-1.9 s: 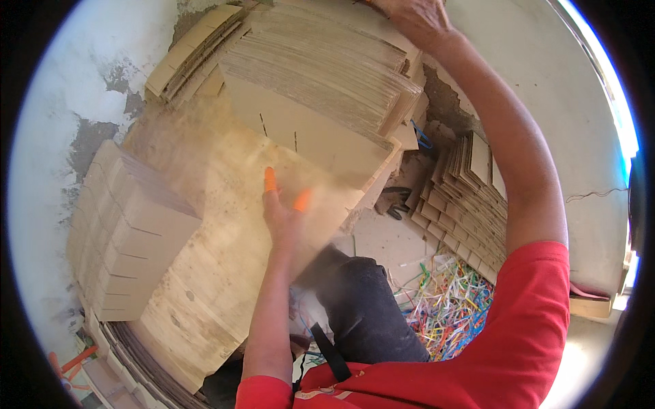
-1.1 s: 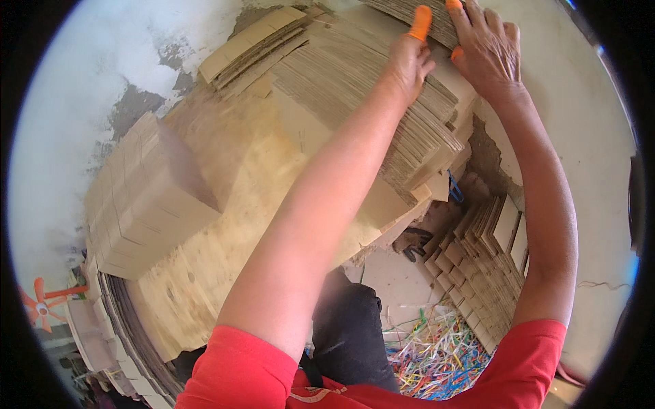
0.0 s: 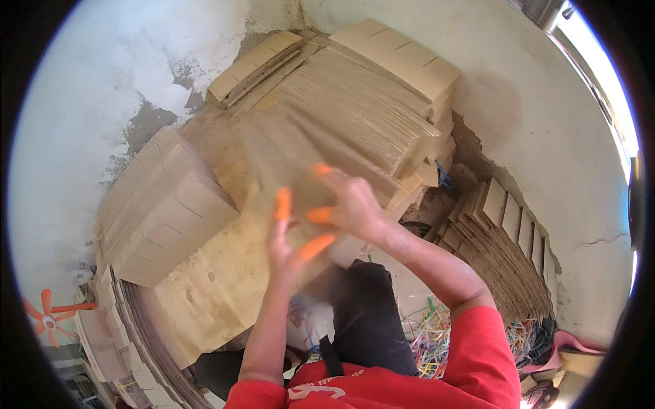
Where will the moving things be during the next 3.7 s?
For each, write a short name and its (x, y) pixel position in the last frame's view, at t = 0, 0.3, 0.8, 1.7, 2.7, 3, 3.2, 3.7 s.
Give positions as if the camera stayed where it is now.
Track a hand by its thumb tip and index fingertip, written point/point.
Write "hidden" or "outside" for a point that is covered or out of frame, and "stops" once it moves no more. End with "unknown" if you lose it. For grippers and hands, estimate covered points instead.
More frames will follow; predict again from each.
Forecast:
short slotted cardboard sheet: hidden hidden (300, 181) (298, 164) (185, 207) (177, 218) (181, 224) (199, 213)
long slotted cardboard strip: (179, 227) (179, 227) (179, 227) (179, 227) (171, 240) (174, 258) (179, 273) (201, 299)
left hand: (321, 237)/(280, 196) (345, 214)/(309, 175) (331, 231)/(311, 206) (219, 311)/(211, 301) (172, 219)/(166, 215) (185, 237)/(184, 232) (191, 248)/(192, 242) (217, 294)/(212, 287)
right hand: (319, 218)/(323, 168) (350, 181)/(356, 146) (358, 178)/(357, 159) (359, 157)/(356, 147) (223, 237)/(205, 207) (219, 246)/(192, 222) (220, 252)/(193, 231) (258, 262)/(229, 238)

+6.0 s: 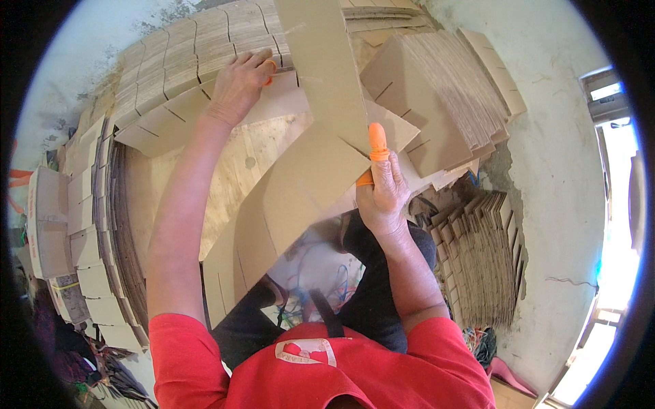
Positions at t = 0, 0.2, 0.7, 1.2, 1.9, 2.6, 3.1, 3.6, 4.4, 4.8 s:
short slotted cardboard sheet: (325, 66) (327, 72) (331, 87) (321, 80) (337, 96) (350, 120) (343, 125) (345, 130) (357, 138) (369, 147)
long slotted cardboard strip: (287, 199) (287, 201) (287, 213) (290, 211) (291, 230) (298, 244) (293, 242) (294, 247) (316, 236) (312, 207)
long slotted cardboard strip: (205, 107) (211, 122) (261, 137) (275, 159) (281, 185) (295, 212) (296, 197) (296, 201) (284, 197) (288, 182)
long slotted cardboard strip: hidden (195, 107) (195, 107) (208, 104) (224, 130) (238, 149) (235, 153) (253, 162) (263, 156) (260, 148)
left hand: (265, 74)/(270, 69) (273, 85)/(277, 80) (309, 122)/(299, 105) (251, 70)/(256, 57) (269, 86)/(274, 79) (294, 110)/(289, 106) (290, 116)/(287, 109) (285, 121)/(285, 117) (292, 297)/(274, 240) (239, 239)/(238, 227)
right hand: (370, 168)/(377, 125) (371, 168)/(373, 128) (374, 179)/(372, 142) (376, 186)/(373, 153) (380, 200)/(382, 168) (389, 210)/(392, 175) (387, 203)/(380, 169) (391, 204)/(386, 171) (400, 177)/(386, 147) (448, 122)/(456, 107)

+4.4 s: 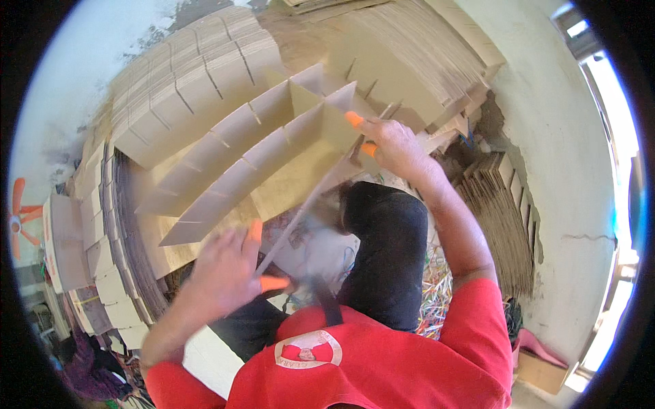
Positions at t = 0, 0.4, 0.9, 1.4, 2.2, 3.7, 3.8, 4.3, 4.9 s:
short slotted cardboard sheet: (325, 115) (336, 120) (338, 122) (339, 121) hidden (299, 83) (295, 83) (300, 86) (305, 90)
long slotted cardboard strip: (302, 213) (292, 185) (299, 185) (290, 191) (290, 199) (291, 188) (289, 189) (289, 193) (266, 211)
long slotted cardboard strip: (251, 174) (261, 162) (264, 163) (257, 166) (235, 184) (225, 178) (225, 179) (226, 185) (242, 164)
long slotted cardboard strip: (225, 141) (232, 137) (233, 138) (220, 149) (206, 165) (197, 156) (196, 159) (198, 161) (191, 171)
short slotted cardboard sheet: (381, 77) (381, 77) (375, 80) (399, 68) (321, 107) (290, 126) stops
left hand: (279, 271)/(256, 218) (229, 224)/(226, 212) (240, 223)/(231, 210) (271, 200)/(258, 178) (297, 180)/(289, 175) (290, 173)/(285, 167) (293, 172)/(286, 170) (289, 173)/(283, 167) (255, 144)/(248, 145)
right hand: (375, 144)/(355, 117) (419, 84)/(423, 67) (408, 94)/(404, 80) (435, 26)/outside (367, 75)/(364, 52) (330, 137)/(311, 116) (332, 140)/(314, 119) (337, 126)/(297, 98) (339, 138)/(301, 109)

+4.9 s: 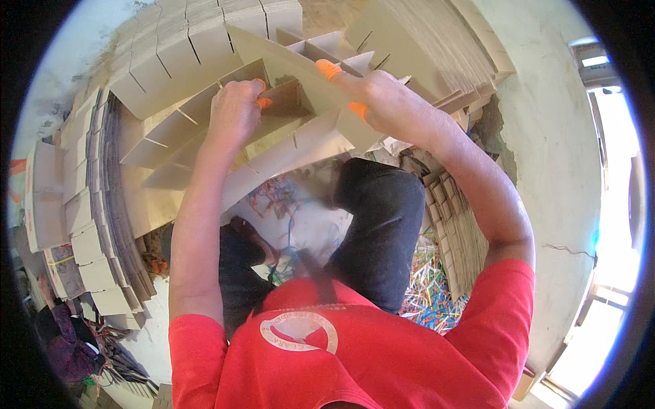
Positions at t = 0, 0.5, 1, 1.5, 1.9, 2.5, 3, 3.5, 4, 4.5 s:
short slotted cardboard sheet: (322, 55) (355, 77) (360, 85) (358, 84) (354, 83) hidden hidden hidden hidden (282, 72)
long slotted cardboard strip: (274, 164) (294, 151) (300, 146) (297, 148) (291, 154) (273, 164) (269, 166) (266, 165) stops
long slotted cardboard strip: (246, 118) (274, 105) (263, 117) (259, 119) (249, 125) (223, 140) (214, 146) (212, 146) (212, 149) (211, 143)
long slotted cardboard strip: (196, 112) (233, 88) (234, 89) (229, 93) (214, 106) (188, 122) (181, 127) (180, 129) (180, 130) (184, 125)
short slotted cardboard sheet: (305, 82) (314, 100) (314, 102) (314, 103) (313, 104) (304, 106) hidden hidden hidden (261, 116)
short slotted cardboard sheet: (389, 49) (389, 49) (389, 49) (398, 42) (441, 34) (412, 51) (224, 140) (216, 125) (215, 128) (252, 156)
left hand: (263, 99)/(255, 99) (272, 117)/(262, 93) (254, 158)/(244, 137) (260, 161)/(249, 145) (265, 163)/(248, 145) (261, 169)/(239, 152) (264, 160)/(257, 152) (261, 157)/(255, 150) stops
right hand: (355, 104)/(323, 69) (359, 110)/(345, 89) (419, 77)/(427, 61) (422, 70)/(430, 53) (483, 27)/(485, 19) (467, 55)/(460, 47) (353, 82)/(341, 31) (346, 80)/(335, 35) (337, 91)/(322, 54) (309, 145)/(293, 127)

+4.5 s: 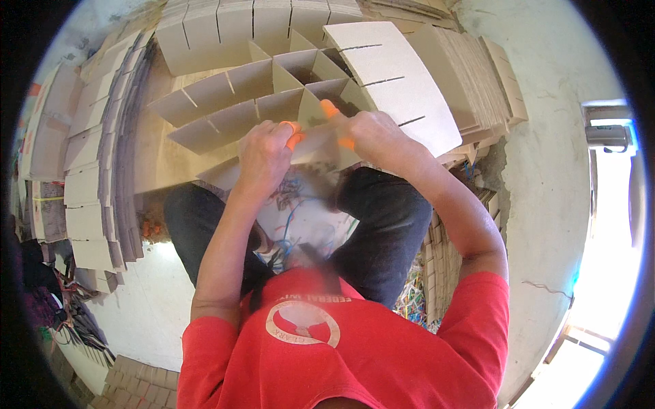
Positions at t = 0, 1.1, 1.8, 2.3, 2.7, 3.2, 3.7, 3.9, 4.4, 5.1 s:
short slotted cardboard sheet: (330, 67) (355, 93) hidden hidden (334, 65) (358, 93) (354, 91) (357, 91) hidden hidden
long slotted cardboard strip: (295, 149) (300, 147) (275, 157) (275, 155) (275, 155) (299, 144) (285, 147) (282, 150) (261, 155) (248, 162)
long slotted cardboard strip: (251, 112) (270, 110) (232, 124) (232, 122) (236, 116) (279, 99) (278, 100) (275, 100) (235, 120) (201, 131)
long slotted cardboard strip: (230, 87) (251, 82) (211, 97) (209, 96) (212, 93) (256, 74) (256, 74) (255, 75) (209, 94) (176, 110)
short slotted cardboard sheet: (307, 100) (318, 108) hidden hidden (287, 71) (319, 102) (317, 104) (320, 103) hidden hidden
short slotted cardboard sheet: (312, 128) (275, 136) hidden hidden (243, 88) (252, 91) (271, 119) (271, 120) (266, 119) hidden
short slotted cardboard sheet: (397, 84) (425, 83) (303, 92) (294, 92) (292, 127) (258, 129) (219, 134) (217, 126) hidden hidden
short slotted cardboard sheet: hidden (397, 89) (397, 89) (397, 89) (397, 89) (405, 90) (418, 90) (430, 84) (329, 97) (151, 174)
left hand: (298, 137)/(296, 129) (270, 147)/(258, 132) (264, 153)/(259, 145) (265, 147)/(264, 139) (258, 147)/(262, 141) (280, 152)/(291, 109) (262, 154)/(253, 119) (247, 155)/(232, 123) (228, 165)/(220, 151) (229, 159)/(228, 151)
right hand: (344, 139)/(332, 119) (470, 86)/(466, 81) (328, 59)/(318, 23) (309, 56)/(303, 30) (283, 109)/(278, 99) (433, 84)/(449, 77) (451, 85)/(449, 88) (465, 80)/(464, 82) (387, 38)/outside (229, 60)/(221, 26)

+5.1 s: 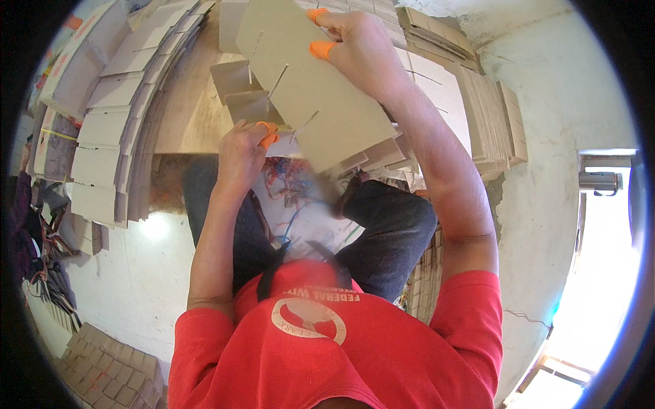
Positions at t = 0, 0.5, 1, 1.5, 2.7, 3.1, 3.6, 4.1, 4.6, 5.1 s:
long slotted cardboard strip: (287, 145) (284, 140) (307, 142) (334, 114) hidden hidden hidden hidden hidden hidden
long slotted cardboard strip: (251, 105) (251, 103) (308, 92) (336, 83) hidden hidden hidden hidden hidden hidden
long slotted cardboard strip: (233, 78) (232, 75) (280, 72) (341, 58) hidden hidden hidden hidden hidden hidden
short slotted cardboard sheet: (312, 90) (287, 106) (289, 98) hidden hidden hidden hidden hidden hidden hidden
short slotted cardboard sheet: (438, 102) (438, 102) (438, 102) (432, 112) (462, 116) (491, 87) (454, 76) (449, 69) (456, 69) (460, 71)
long slotted cardboard strip: (307, 35) (307, 35) (307, 35) (307, 35) (307, 35) (307, 35) (307, 35) (304, 36) (299, 59) (319, 65)
left hand: (270, 138)/(271, 130) (271, 134)/(273, 127) (270, 136)/(273, 110) (274, 75)/(310, 30) (134, 110)/(130, 69) (89, 123)/(87, 97) (259, 53)/(255, 31) (344, 35)/(351, 18) (356, 65)/(360, 65) (375, 92)/(382, 88)
right hand: (310, 47)/(311, 17) (280, 82)/(280, 69) (293, 125)/(288, 115) (448, 119)/(462, 115) (484, 114)/(495, 113) (507, 110)/(509, 107) (470, 97)/(475, 95) (450, 86)/(471, 80) (454, 79)/(484, 71) (436, 79)/(464, 64)

